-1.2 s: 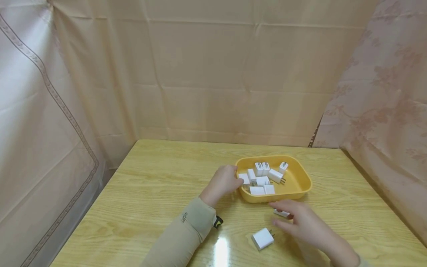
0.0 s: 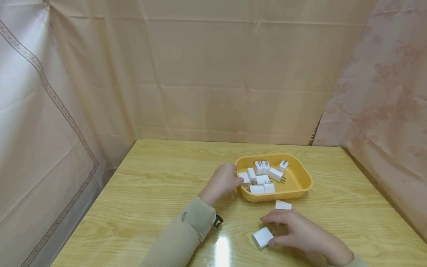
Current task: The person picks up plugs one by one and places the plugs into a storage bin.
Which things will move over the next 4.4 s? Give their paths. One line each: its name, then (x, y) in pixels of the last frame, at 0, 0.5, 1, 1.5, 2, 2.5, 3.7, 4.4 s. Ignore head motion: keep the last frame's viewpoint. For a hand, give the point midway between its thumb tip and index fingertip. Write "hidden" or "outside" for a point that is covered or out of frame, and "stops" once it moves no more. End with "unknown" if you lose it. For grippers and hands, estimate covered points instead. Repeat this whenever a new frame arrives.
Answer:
white charger plug: (263, 237) (263, 237) (263, 238) (263, 238) (266, 231) (271, 220) (280, 183) (277, 169)
right hand: (264, 232) (264, 235) (263, 237) (263, 239) (266, 233) (272, 221) (281, 183) (279, 170)

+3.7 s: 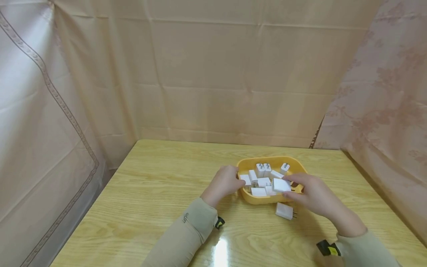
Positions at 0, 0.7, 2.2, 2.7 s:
white charger plug: (282, 185) (279, 172) (269, 175) (266, 178)
right hand: (283, 186) (281, 173) (270, 175) (269, 176)

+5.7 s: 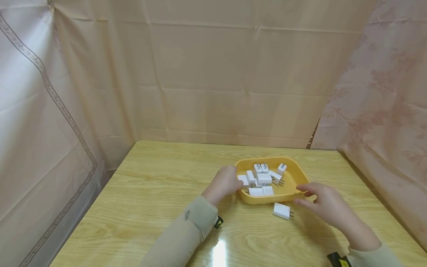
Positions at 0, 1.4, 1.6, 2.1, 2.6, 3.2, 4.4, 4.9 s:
white charger plug: (282, 211) (282, 211) (282, 211) (281, 211) (281, 211) (281, 211) (286, 207) (293, 196)
right hand: (295, 195) (285, 208) (284, 209) (282, 211) (281, 213) (282, 213) (287, 208) (295, 198)

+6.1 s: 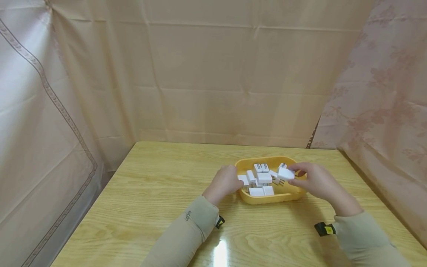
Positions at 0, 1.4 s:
white charger plug: (286, 174) (285, 189)

